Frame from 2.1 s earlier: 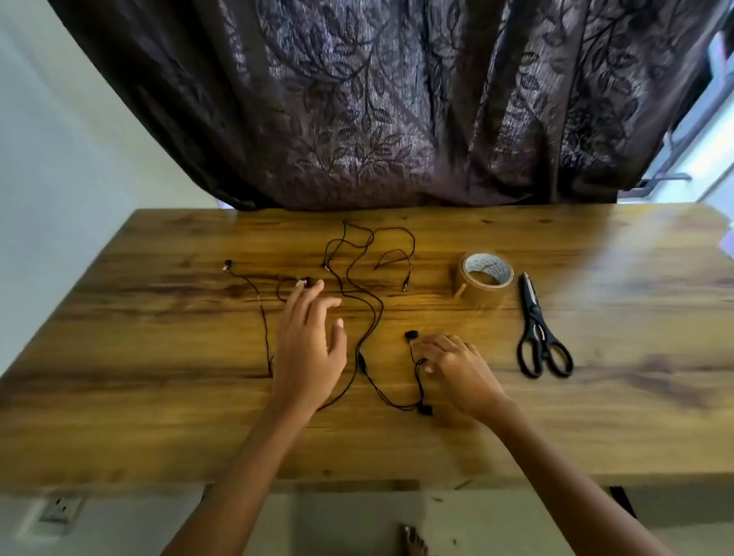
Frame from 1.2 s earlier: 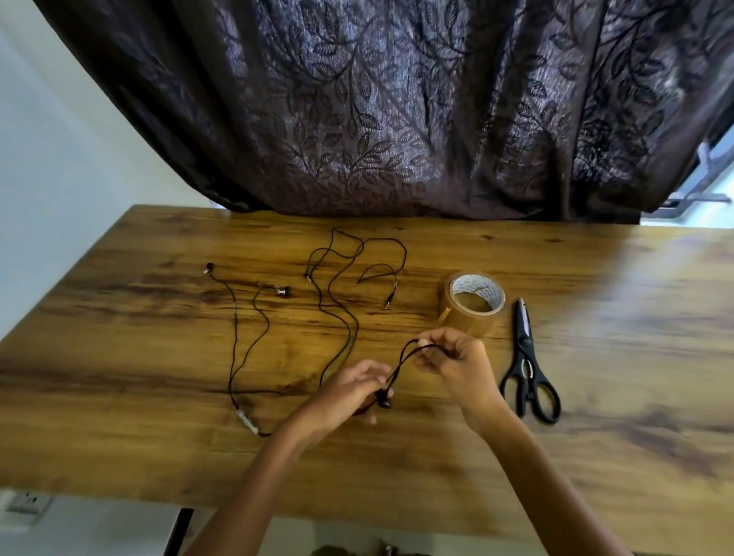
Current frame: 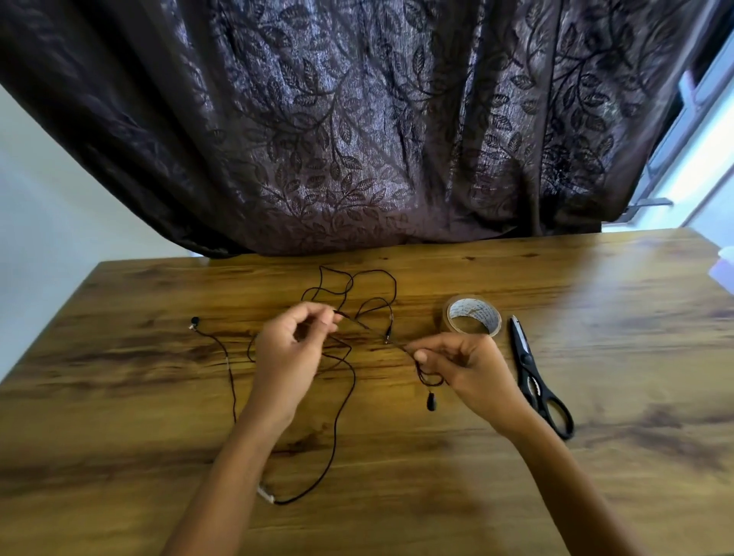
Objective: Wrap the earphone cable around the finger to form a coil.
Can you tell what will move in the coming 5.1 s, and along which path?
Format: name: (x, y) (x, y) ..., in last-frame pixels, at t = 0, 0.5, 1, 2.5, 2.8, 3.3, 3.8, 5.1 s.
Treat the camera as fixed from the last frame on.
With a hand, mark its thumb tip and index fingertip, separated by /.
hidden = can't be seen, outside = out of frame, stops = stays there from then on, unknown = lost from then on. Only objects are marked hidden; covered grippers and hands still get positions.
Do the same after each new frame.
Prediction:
all-black wired earphones: (373, 332) (338, 323) (347, 302) (397, 307) (379, 311) (361, 296) (346, 281) (332, 278)
left hand: (329, 307)/(339, 307) (264, 295)/(282, 297) (310, 260)/(329, 267) (390, 308)/(410, 298) (402, 301)/(402, 298) (362, 259)/(386, 256) (339, 249)/(352, 234) (313, 239)/(338, 221)
right hand: (415, 356)/(406, 346) (421, 359)/(411, 347) (378, 378)/(380, 348) (408, 285)/(398, 283) (446, 273)/(377, 282) (385, 290)/(367, 299) (377, 324)/(374, 330) (383, 349)/(366, 340)

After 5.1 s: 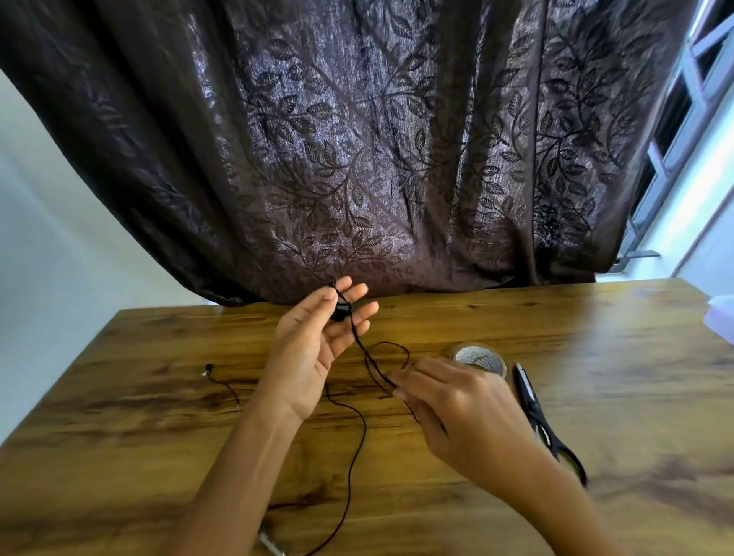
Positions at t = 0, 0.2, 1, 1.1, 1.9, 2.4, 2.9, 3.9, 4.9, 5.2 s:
all-black wired earphones: (353, 327) (370, 337) (357, 314) (356, 311) (368, 318) (358, 313) (314, 294) (374, 325) (348, 303) (375, 313)
left hand: (333, 292)/(355, 276) (358, 303)/(383, 295) (345, 277)/(380, 280) (341, 276)/(374, 275) (361, 298)/(391, 301) (350, 282)/(387, 290) (286, 269)/(333, 259) (364, 307)/(402, 299) (310, 276)/(353, 264) (352, 290)/(398, 288)
right hand: (398, 393)/(381, 384) (390, 344)/(385, 342) (405, 319)/(400, 313) (400, 339)/(394, 330) (377, 305)/(376, 304) (389, 267)/(382, 263) (393, 370)/(378, 348) (392, 271)/(382, 265) (403, 363)/(400, 360) (390, 337)/(385, 336)

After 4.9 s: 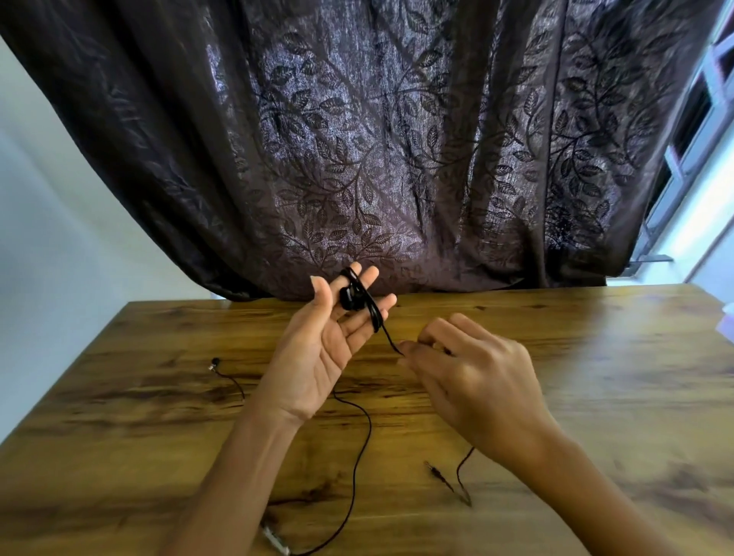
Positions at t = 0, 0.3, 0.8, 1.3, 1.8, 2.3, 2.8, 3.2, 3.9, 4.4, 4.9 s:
all-black wired earphones: (360, 300) (388, 311) (403, 327) (329, 293) (362, 306) (401, 338) (354, 313) (343, 306) (405, 333) (381, 327) (385, 344)
left hand: (323, 273)/(365, 262) (366, 288)/(411, 287) (386, 286)/(447, 303) (276, 266)/(355, 257) (311, 269)/(372, 261) (372, 296)/(443, 309) (300, 276)/(389, 272) (288, 279)/(354, 263) (384, 294)/(435, 308) (364, 296)/(406, 304) (372, 310)/(398, 320)
right hand: (413, 363)/(410, 359) (402, 336)/(397, 334) (405, 285)/(412, 269) (411, 344)/(399, 345) (427, 366)/(421, 368) (407, 277)/(406, 271) (418, 321)/(408, 309) (397, 380)/(391, 370) (400, 283)/(397, 273) (401, 315)/(390, 308) (401, 339)/(389, 327)

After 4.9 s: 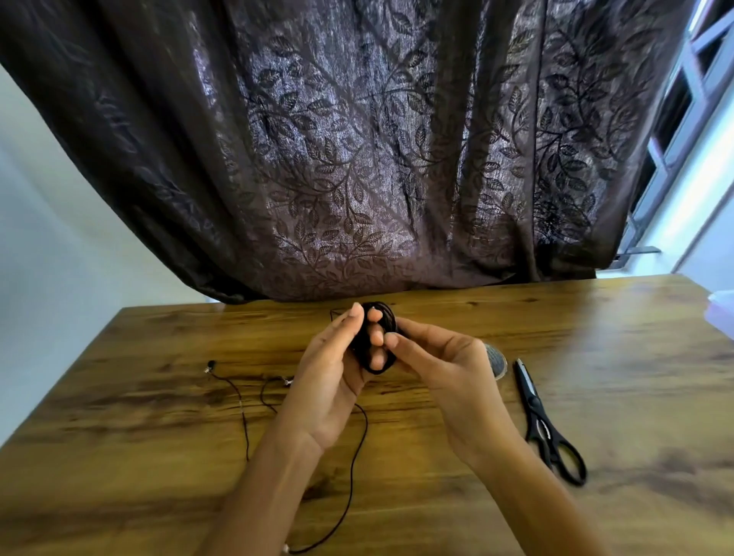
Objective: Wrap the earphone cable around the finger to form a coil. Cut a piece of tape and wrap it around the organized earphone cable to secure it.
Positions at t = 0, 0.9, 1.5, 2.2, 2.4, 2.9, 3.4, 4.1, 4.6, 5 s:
all-black wired earphones: (374, 337) (420, 455) (423, 471) stops
roll of brown packing tape: (491, 365) (491, 365) (491, 365) (491, 365) (491, 365) (481, 368) (450, 366) (430, 394) (426, 401) (429, 405)
left hand: (362, 305)/(388, 314) (403, 434)/(404, 444) (409, 450)/(399, 443) (390, 441)/(400, 438) (396, 425)/(407, 424) (400, 394)/(410, 393) (426, 366)/(409, 333) (425, 387)/(421, 349) (425, 393)/(423, 354) (426, 401)/(415, 359)
right hand: (391, 333)/(379, 322) (431, 445)/(423, 443) (436, 456)/(439, 441) (447, 446)/(444, 438) (458, 418)/(456, 408) (478, 387)/(474, 373) (439, 380)/(438, 369) (423, 378)/(418, 364) (431, 368)/(425, 372) (439, 349)/(434, 356)

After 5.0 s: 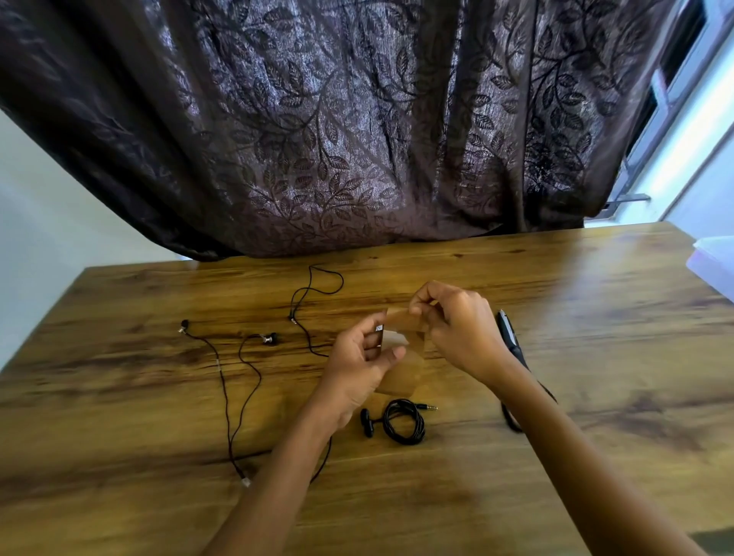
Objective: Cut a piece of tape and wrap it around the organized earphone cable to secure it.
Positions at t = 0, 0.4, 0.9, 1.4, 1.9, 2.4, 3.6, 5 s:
roll of brown packing tape: (399, 361) (392, 364) (393, 367) (398, 363) (396, 358) (406, 360) (381, 366) (323, 345)
black scissors: (513, 353) (513, 353) (513, 353) (513, 353) (513, 353) (513, 353) (517, 374) (413, 324)
left hand: (405, 355)/(394, 313) (395, 320)/(403, 311) (387, 302)/(392, 305) (393, 318)/(400, 312) (391, 306)/(395, 304) (393, 303)/(402, 310) (365, 309)/(381, 322) (307, 281)/(324, 282)
right hand: (419, 302)/(414, 309) (407, 303)/(401, 308) (405, 304)/(399, 308) (405, 301)/(400, 305) (402, 305)/(399, 304) (440, 278)/(422, 278) (512, 385)/(514, 394) (460, 378)/(432, 305)

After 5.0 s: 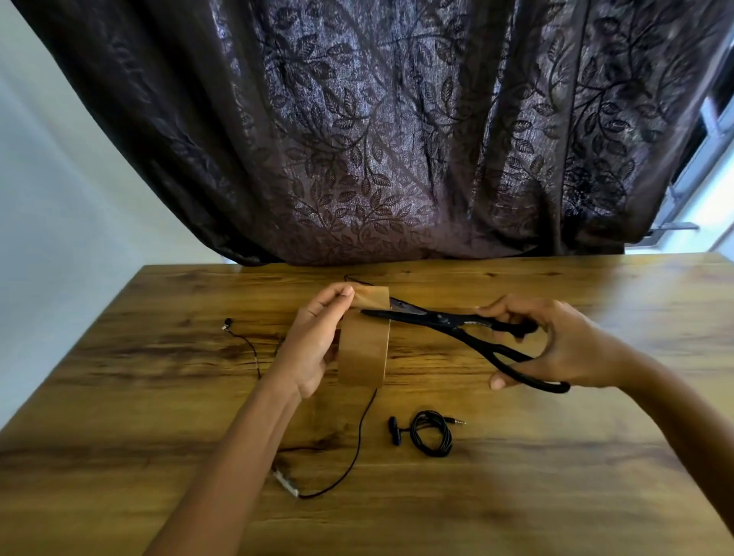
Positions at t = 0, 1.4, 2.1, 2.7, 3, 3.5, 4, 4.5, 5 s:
roll of brown packing tape: (364, 347) (369, 355) (370, 354) (370, 348) (382, 352) (389, 361) (395, 361) (405, 356) (464, 355)
black scissors: (459, 328) (460, 330) (458, 331) (502, 351) (517, 365) (513, 364) (519, 365) stops
small strip of brown tape: hidden hidden (375, 289) (369, 289) (381, 295) (387, 303) (392, 305) (394, 314) (383, 317)
left hand: (352, 287)/(368, 289) (361, 290)/(379, 296) (359, 284)/(376, 285) (353, 286)/(369, 289) (363, 292)/(379, 291) (369, 301)/(384, 299) (376, 302)/(390, 301) (379, 308)/(391, 304) (369, 313)/(382, 311)
right hand: (495, 387)/(469, 317) (484, 381)/(463, 311) (484, 364)/(468, 318) (499, 382)/(520, 359) (527, 386)/(536, 390) (529, 387)/(528, 391) (446, 361)/(460, 334) (399, 378)/(418, 317) (444, 371)/(472, 316)

